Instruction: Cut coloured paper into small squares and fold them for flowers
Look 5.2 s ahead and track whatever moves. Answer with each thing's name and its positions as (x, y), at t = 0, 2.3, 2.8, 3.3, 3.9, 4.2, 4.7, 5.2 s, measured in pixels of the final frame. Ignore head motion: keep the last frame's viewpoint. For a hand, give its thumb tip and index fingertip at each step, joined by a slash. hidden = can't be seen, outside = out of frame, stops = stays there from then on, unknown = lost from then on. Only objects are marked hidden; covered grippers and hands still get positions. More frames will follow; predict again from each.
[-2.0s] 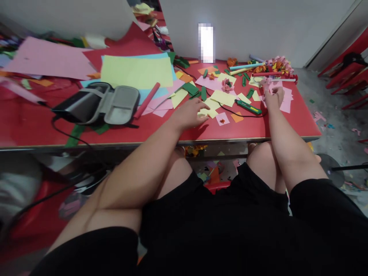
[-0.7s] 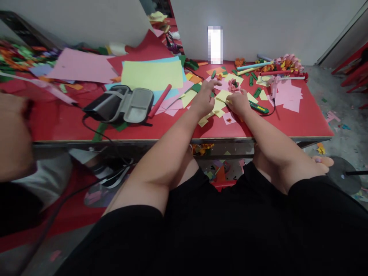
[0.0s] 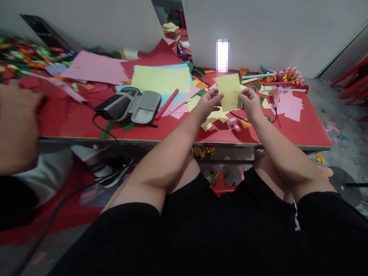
small yellow paper piece: (228, 91) (235, 103) (235, 103) (235, 103) (235, 103) (235, 103) (235, 103) hidden
large yellow paper sheet: (161, 80) (183, 52) (161, 55) (168, 81) (166, 84) stops
folded green paper strip: hidden (216, 100) (216, 100) (216, 100) (217, 97) (215, 87) (242, 107) (229, 111)
left hand: (224, 95)/(222, 93) (159, 42)/(166, 49) (157, 61)/(164, 70) (135, 60)/(154, 70) (219, 104)/(216, 96) (219, 98)/(218, 98) (236, 117)/(234, 122) (227, 113)/(225, 111)
right hand: (236, 93)/(237, 94) (234, 108)/(236, 99) (232, 110)/(235, 97) (231, 119)/(231, 107) (237, 112)/(238, 110) (234, 113)/(237, 112) (231, 105)/(237, 107) (228, 108)/(231, 104)

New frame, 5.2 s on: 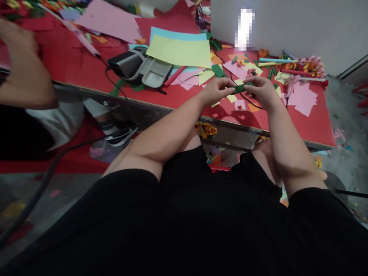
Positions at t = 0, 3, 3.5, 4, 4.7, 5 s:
small yellow paper piece: hidden (251, 85) (254, 64) (245, 73) (237, 76) (237, 79)
left hand: (236, 92)/(235, 90) (234, 97)/(236, 99) (236, 83)/(236, 85) unknown
right hand: (239, 87)/(243, 84) (258, 83)/(263, 74) (256, 68)/(257, 65) (249, 83)/(252, 78) (238, 89)/(241, 84) (238, 87)/(244, 86)

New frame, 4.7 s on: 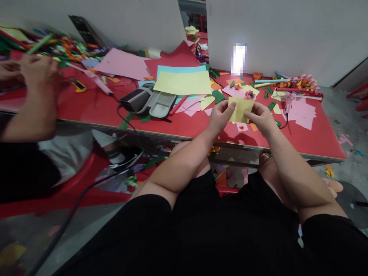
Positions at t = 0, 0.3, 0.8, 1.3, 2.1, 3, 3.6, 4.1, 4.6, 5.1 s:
small yellow paper piece: (240, 110) (241, 112) (243, 116) (245, 118) (244, 119) (249, 119) (250, 118) (247, 113) (243, 114) (227, 133)
green utility knife: (278, 123) (278, 123) (278, 123) (278, 123) (278, 123) hidden hidden hidden hidden (267, 117)
left hand: (238, 99)/(235, 109) (242, 104)/(237, 109) (244, 109)/(240, 111) (245, 110)/(242, 113) (243, 105)/(238, 112) (248, 113)/(239, 120) (245, 109)/(240, 118) (247, 113)/(238, 102) (236, 104)/(235, 106) (231, 125)/(232, 123)
right hand: (240, 113)/(242, 108) (240, 112)/(245, 109) (240, 108)/(247, 110) (240, 109)/(244, 112) (238, 110)/(244, 113) (242, 108)/(247, 111) (242, 109)/(247, 109) (243, 109)/(249, 109) (244, 115)/(253, 115) (270, 121)/(272, 121)

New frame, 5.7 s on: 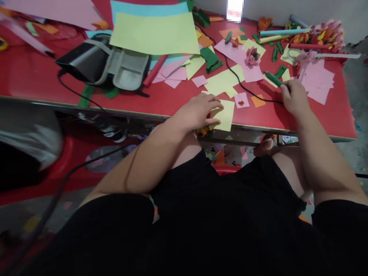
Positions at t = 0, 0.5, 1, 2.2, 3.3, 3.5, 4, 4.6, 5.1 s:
small yellow paper piece: (224, 115) (218, 117) (218, 117) (218, 117) (213, 117) (214, 117) (216, 118) (250, 79) (262, 90)
green utility knife: (275, 81) (247, 110) (232, 108) (264, 114) (273, 110) stops
left hand: (219, 120)/(223, 111) (217, 116)/(216, 106) (221, 119)/(221, 108) (220, 119)/(219, 107) (218, 102)/(216, 95) (217, 101)/(214, 97) (213, 96)/(212, 89) (220, 104)/(219, 98) (220, 110)/(220, 106)
right hand: (276, 85)/(277, 90) (251, 117)/(247, 110) (239, 114)/(235, 109) (269, 118)/(267, 115) (232, 121)/(228, 123) (230, 119)/(228, 121) (230, 121)/(231, 121) (258, 77)/(265, 77) (266, 84)/(273, 83)

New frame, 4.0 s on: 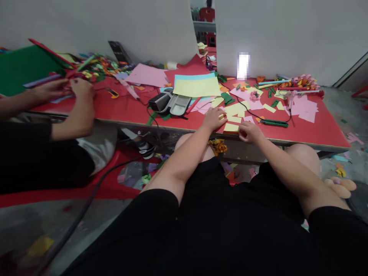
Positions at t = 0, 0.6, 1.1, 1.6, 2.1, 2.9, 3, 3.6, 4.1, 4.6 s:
small yellow paper piece: (232, 127) (252, 103) (261, 108) (262, 116) (256, 127) (250, 131) (248, 130) (253, 115) (252, 113) (255, 120)
left hand: (227, 119)/(227, 115) (232, 124)/(231, 121) (232, 127)/(232, 125) (235, 128)/(234, 126) (231, 123)/(230, 125) (228, 114)/(230, 111) (227, 113)/(229, 111) (242, 111)/(244, 116) (248, 110)/(243, 110) (251, 126)/(248, 116)
right hand: (240, 135)/(241, 134) (258, 104)/(262, 103) (264, 107)/(269, 107) (267, 112)/(271, 111) (261, 124)/(266, 121) (256, 128)/(259, 124) (256, 129)/(259, 124) (261, 120)/(260, 119) (260, 122)/(258, 122) (254, 121)/(259, 121)

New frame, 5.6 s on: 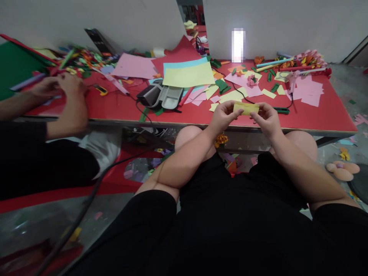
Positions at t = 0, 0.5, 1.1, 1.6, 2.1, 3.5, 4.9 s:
left hand: (246, 109)/(242, 107) (246, 109)/(244, 112) (247, 108)/(243, 113) (249, 110)/(241, 117) (250, 111)/(233, 119) (249, 116)/(244, 120) (244, 112)/(244, 110)
right hand: (249, 113)/(252, 110) (249, 109)/(254, 112) (248, 110)/(253, 112) (249, 110)/(253, 112) (246, 112)/(252, 114) (242, 116)/(250, 114) (248, 115)/(253, 113)

